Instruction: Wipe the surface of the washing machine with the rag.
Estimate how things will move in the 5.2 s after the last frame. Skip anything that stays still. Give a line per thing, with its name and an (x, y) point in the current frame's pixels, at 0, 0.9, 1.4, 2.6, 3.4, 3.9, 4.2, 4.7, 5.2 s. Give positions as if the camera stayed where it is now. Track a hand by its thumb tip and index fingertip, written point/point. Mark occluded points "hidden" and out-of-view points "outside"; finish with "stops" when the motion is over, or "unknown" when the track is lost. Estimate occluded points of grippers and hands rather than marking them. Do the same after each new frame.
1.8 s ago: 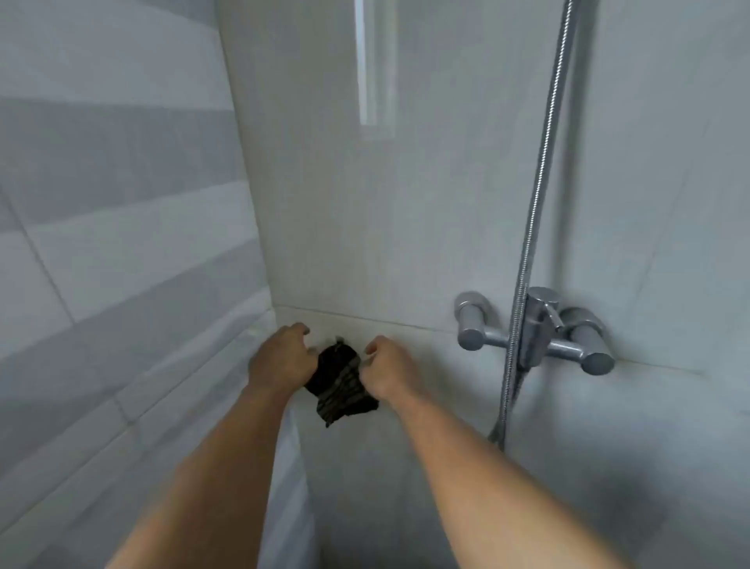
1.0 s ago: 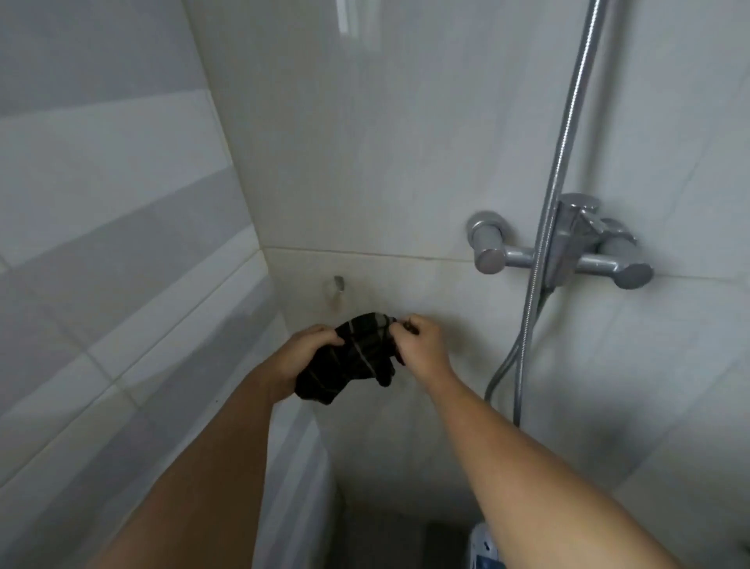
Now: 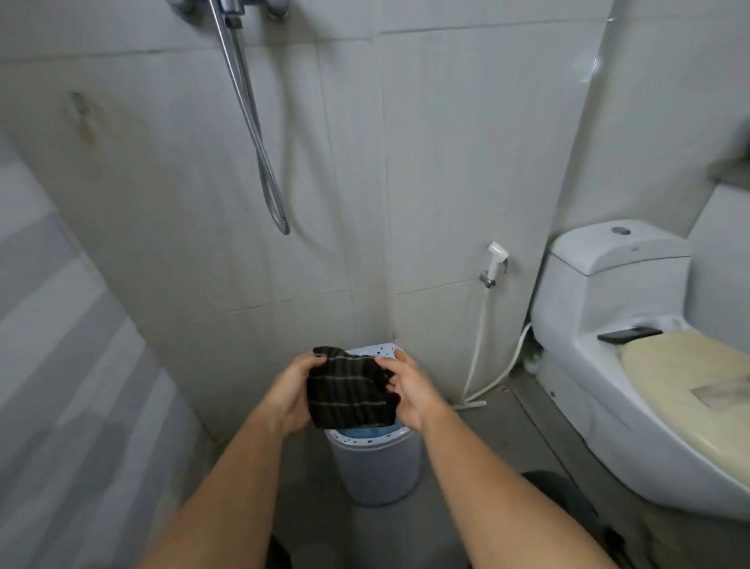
dark plaid rag: (350, 391) (354, 392) (369, 392) (362, 432) (329, 362) (334, 346) (332, 362) stops
left hand: (329, 364)/(336, 360) (322, 368)/(314, 361) (342, 388)/(343, 372) (344, 385)/(341, 404) (315, 409)/(319, 414) (316, 409)/(319, 412) (315, 407)/(319, 410) stops
right hand: (367, 362)/(383, 352) (373, 368)/(366, 373) (362, 379)/(365, 370) (360, 426)/(340, 429) (333, 371)/(333, 356) (348, 351)/(338, 339) (335, 371)/(335, 360) stops

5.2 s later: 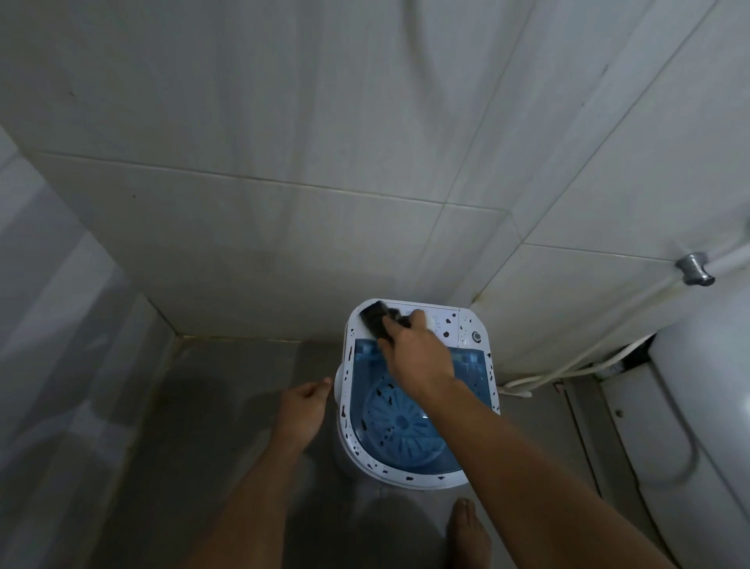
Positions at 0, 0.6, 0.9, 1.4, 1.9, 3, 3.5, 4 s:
dark plaid rag: (381, 318) (356, 315) (360, 309) (355, 311) (383, 322) (349, 321) (389, 302) (351, 332)
right hand: (384, 339)/(388, 319) (365, 336)/(363, 318) (368, 332)/(365, 310) (373, 333)/(366, 314) (388, 343)/(389, 324) (363, 332)/(354, 313) (394, 322)/(394, 303) (364, 358)/(353, 331)

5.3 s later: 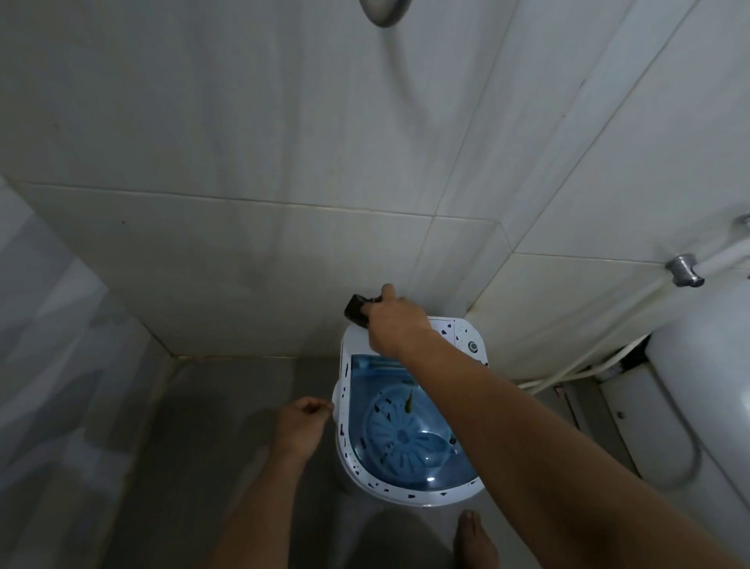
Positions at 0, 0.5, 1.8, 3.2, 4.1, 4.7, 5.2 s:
dark plaid rag: (361, 310) (360, 310) (342, 345) (453, 327) (449, 333) (458, 339) (467, 329)
right hand: (379, 329)/(369, 307) (374, 329)/(367, 308) (368, 371)/(344, 342) (458, 353)/(454, 324) (456, 356)/(455, 329) (475, 371)/(470, 345) (477, 359)/(474, 336)

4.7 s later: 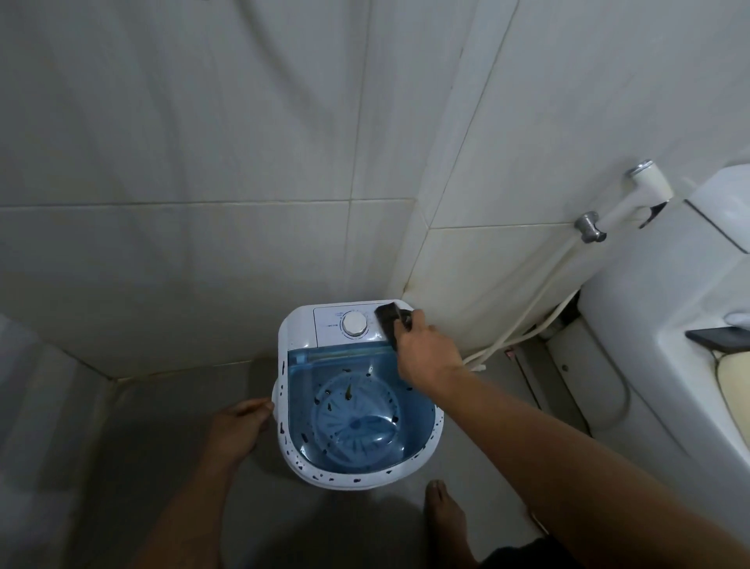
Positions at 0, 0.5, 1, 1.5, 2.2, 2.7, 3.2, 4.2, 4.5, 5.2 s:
dark plaid rag: (391, 320) (399, 309) (399, 295) (388, 306) (369, 307) (407, 311) (402, 295) (428, 326) (433, 360) (438, 382)
right hand: (410, 349)/(405, 324) (411, 337)/(408, 315) (405, 314)/(407, 292) (390, 296)/(396, 280) (379, 336)/(381, 307) (404, 307)/(398, 296) (400, 313)/(407, 294) (426, 319)/(427, 305) (433, 363)/(431, 342) (436, 393)/(435, 369)

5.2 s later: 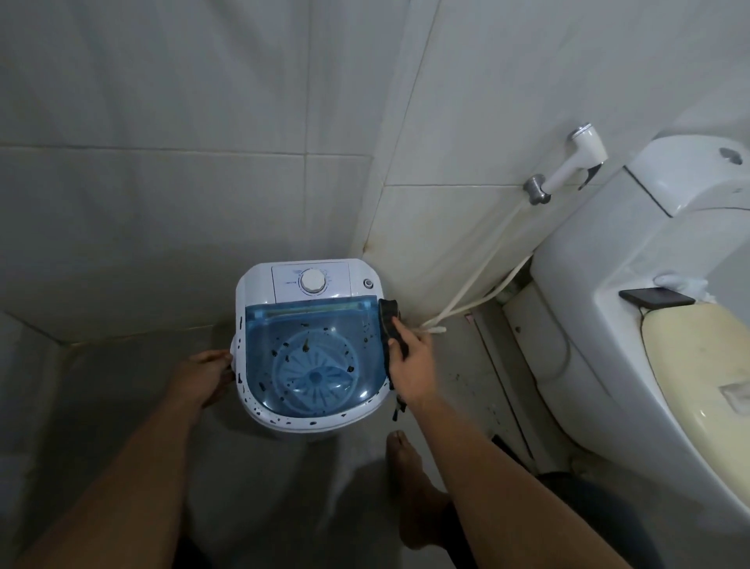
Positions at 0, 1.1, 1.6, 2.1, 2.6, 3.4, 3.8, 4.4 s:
dark plaid rag: (393, 334) (399, 367) (360, 398) (323, 402) (307, 401) (273, 415) (239, 369) (225, 359)
left hand: (232, 359)/(235, 356) (232, 362)/(237, 355) (234, 367)/(244, 360) (232, 367)/(244, 357) (233, 366)/(243, 360) (228, 349)/(241, 360) (197, 330)/(230, 353) (174, 333)/(210, 352)
right hand: (390, 345)/(390, 324) (394, 375)/(407, 349) (358, 429)/(363, 393) (323, 450)/(318, 403) (318, 449)/(302, 408) (293, 461)/(272, 423) (259, 391)/(251, 350) (255, 363)/(228, 352)

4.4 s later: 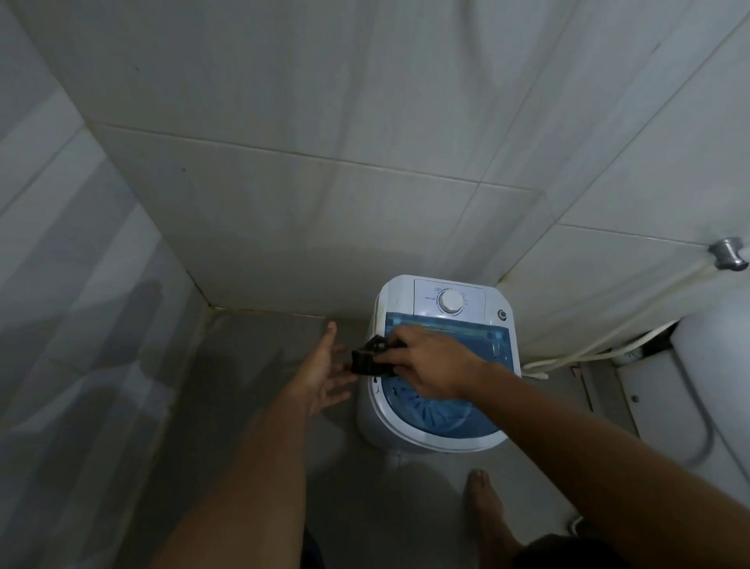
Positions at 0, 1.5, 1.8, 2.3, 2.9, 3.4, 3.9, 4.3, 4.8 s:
dark plaid rag: (371, 357) (358, 395) (366, 338) (379, 323) (427, 323) (457, 330) (461, 343) (442, 387) (423, 392)
left hand: (335, 323)/(350, 345) (313, 323)/(334, 343) (312, 323)/(331, 343) (325, 326)/(339, 346) (341, 331)/(349, 349) (358, 341)/(368, 357) (366, 339)/(377, 361) stops
right hand: (398, 368)/(374, 351) (380, 391)/(358, 379) (386, 348)/(368, 327) (403, 334)/(386, 305) (449, 340)/(441, 310) (480, 353)/(473, 325) (482, 366)/(476, 337) (461, 419)/(455, 388) (431, 426)/(430, 390)

